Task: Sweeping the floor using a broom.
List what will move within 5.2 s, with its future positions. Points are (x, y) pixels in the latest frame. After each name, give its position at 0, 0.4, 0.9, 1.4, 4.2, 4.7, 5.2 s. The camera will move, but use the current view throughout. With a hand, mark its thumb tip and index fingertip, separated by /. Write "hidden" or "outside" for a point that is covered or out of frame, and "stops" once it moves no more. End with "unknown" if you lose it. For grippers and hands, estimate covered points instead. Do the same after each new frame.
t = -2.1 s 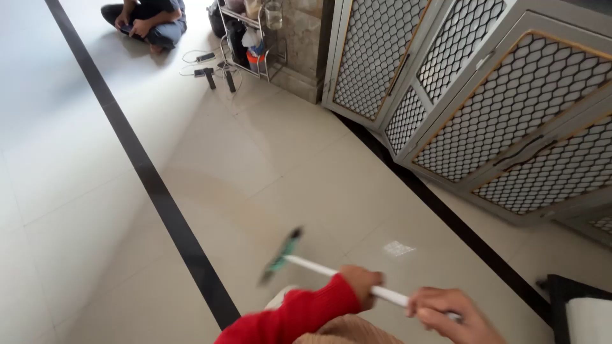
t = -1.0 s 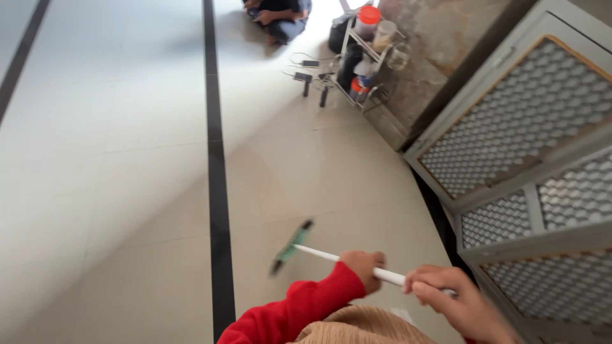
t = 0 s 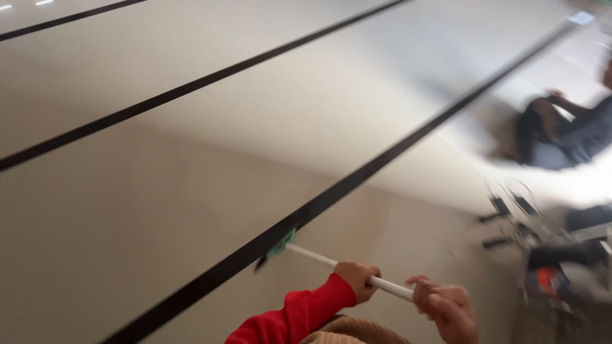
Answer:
green broom with white handle: (325, 260) (200, 223) (183, 116) (127, 83) (127, 17) (91, 43) (150, 27)
left hand: (379, 285)/(377, 282) (252, 209)/(248, 209) (212, 131)/(210, 137) (175, 86)/(171, 87) unknown
right hand: (434, 294)/(441, 317) (270, 176)/(271, 185) (173, 130)/(193, 131) (148, 47)/(163, 54) outside (128, 28)/(132, 33) (133, 49)/(150, 42)

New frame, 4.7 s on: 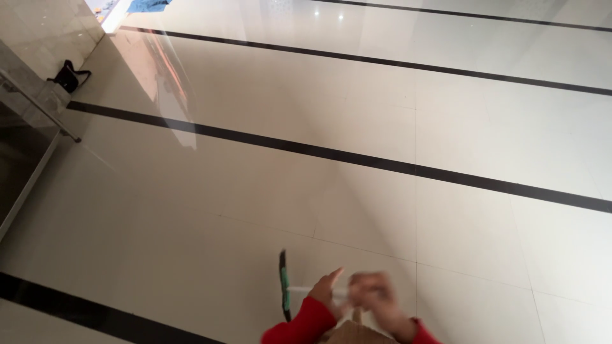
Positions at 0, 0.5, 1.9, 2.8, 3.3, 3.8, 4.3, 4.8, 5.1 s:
green broom with white handle: (302, 290) (388, 284) (320, 274) (303, 247) (328, 243) (323, 226) (325, 224) (353, 202) (322, 216)
left hand: (347, 305)/(340, 274) (361, 297)/(384, 293) (364, 293)/(358, 290) (354, 274)/(347, 276) (352, 275)/(352, 267) (366, 252)/(362, 249) (356, 258)/(351, 255) (391, 224)/(389, 221) (359, 241)/(357, 238)
right hand: (358, 295)/(359, 296) (346, 322)/(374, 324) (390, 274)/(384, 299) (377, 275)/(384, 293) (322, 264)/(334, 277) (381, 245)/(390, 257) (337, 220)/(342, 233) (392, 215)/(404, 222) (362, 225)/(369, 236)

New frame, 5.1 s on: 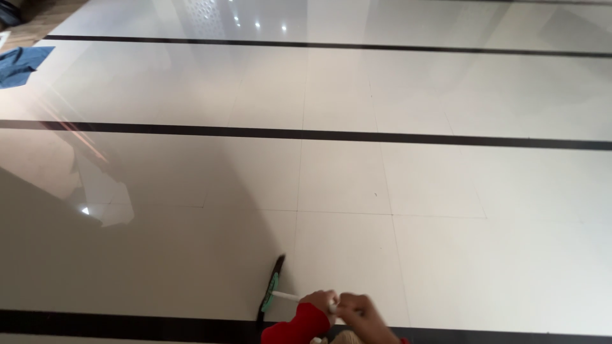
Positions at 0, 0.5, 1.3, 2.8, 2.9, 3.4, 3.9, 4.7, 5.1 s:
green broom with white handle: (291, 297) (388, 292) (285, 308) (357, 266) (327, 277) (276, 299) (339, 243) (319, 260) (336, 225)
left hand: (340, 314)/(337, 308) (382, 309)/(382, 310) (334, 316)/(327, 315) (377, 294)/(371, 296) (381, 305)/(376, 301) (328, 303)/(322, 299) (354, 267)/(350, 262) unknown
right hand: (340, 307)/(350, 320) (336, 328)/(352, 340) (322, 323)/(334, 333) (342, 332)/(359, 335) (383, 332)/(405, 328) (316, 306)/(317, 319) (319, 283)/(323, 294) (338, 269)/(344, 282) (337, 249)/(348, 258)

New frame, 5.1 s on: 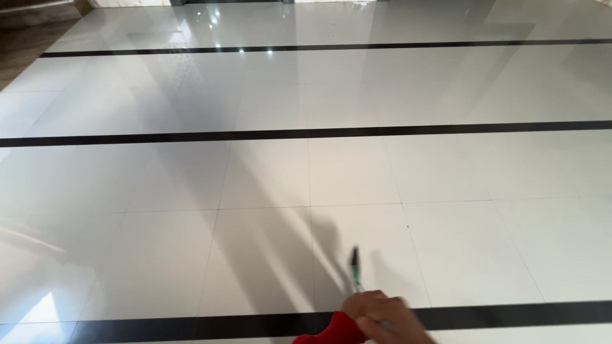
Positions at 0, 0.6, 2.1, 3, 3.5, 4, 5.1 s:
green broom with white handle: (360, 288) (303, 295) (511, 322) outside outside outside outside
left hand: outside/(389, 334) (334, 331)/(332, 327) outside outside outside outside outside
right hand: (366, 322)/(379, 331) (344, 296)/(357, 306) outside outside outside outside outside

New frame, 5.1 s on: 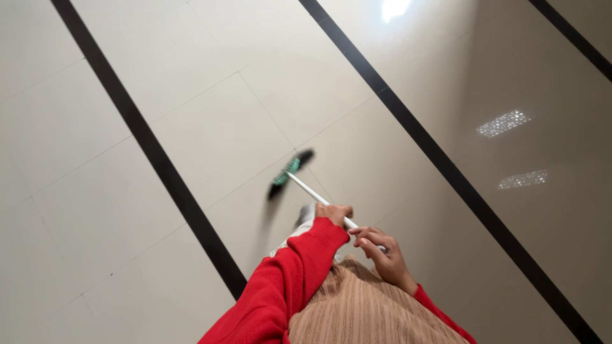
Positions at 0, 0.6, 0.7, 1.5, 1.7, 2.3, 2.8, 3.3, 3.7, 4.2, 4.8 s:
green broom with white handle: (313, 194) (381, 229) (370, 229) (367, 249) (365, 240) (361, 219) (393, 235) (346, 187) (452, 216) (430, 159) (554, 116)
left hand: (348, 229)/(350, 220) (404, 272)/(407, 266) (394, 267)/(396, 261) (408, 290)/(414, 284) (394, 278)/(401, 268) (401, 262)/(401, 254) (407, 269)/(414, 260) (386, 226)/(384, 220) (477, 255)/(482, 251) (447, 201)/(449, 195) (541, 150)/(537, 152)
right hand: (364, 242)/(357, 249) (379, 255)/(376, 255) (378, 258)/(374, 259) (432, 298)/(425, 300) (389, 271)/(383, 275) (443, 288)/(428, 291) (413, 266)/(411, 276) (424, 244)/(417, 257) (508, 237)/(495, 238) (502, 199)/(488, 199) (574, 107)/(558, 117)

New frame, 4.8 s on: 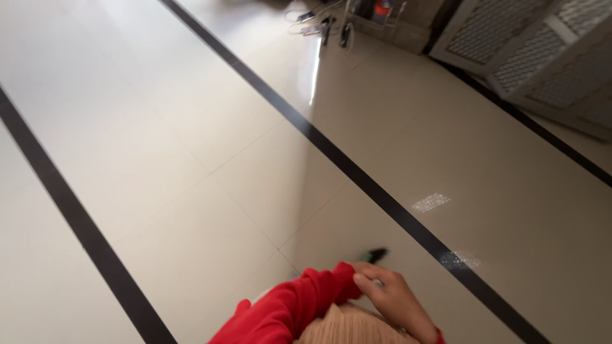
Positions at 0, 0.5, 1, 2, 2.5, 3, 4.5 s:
green broom with white handle: (368, 259) (282, 191) (203, 269) outside outside outside outside
left hand: (378, 287)/(378, 286) (326, 195)/(325, 192) (237, 197)/(238, 205) outside outside outside outside
right hand: (361, 278)/(357, 281) (351, 178)/(350, 191) (235, 144)/(248, 154) outside outside outside outside

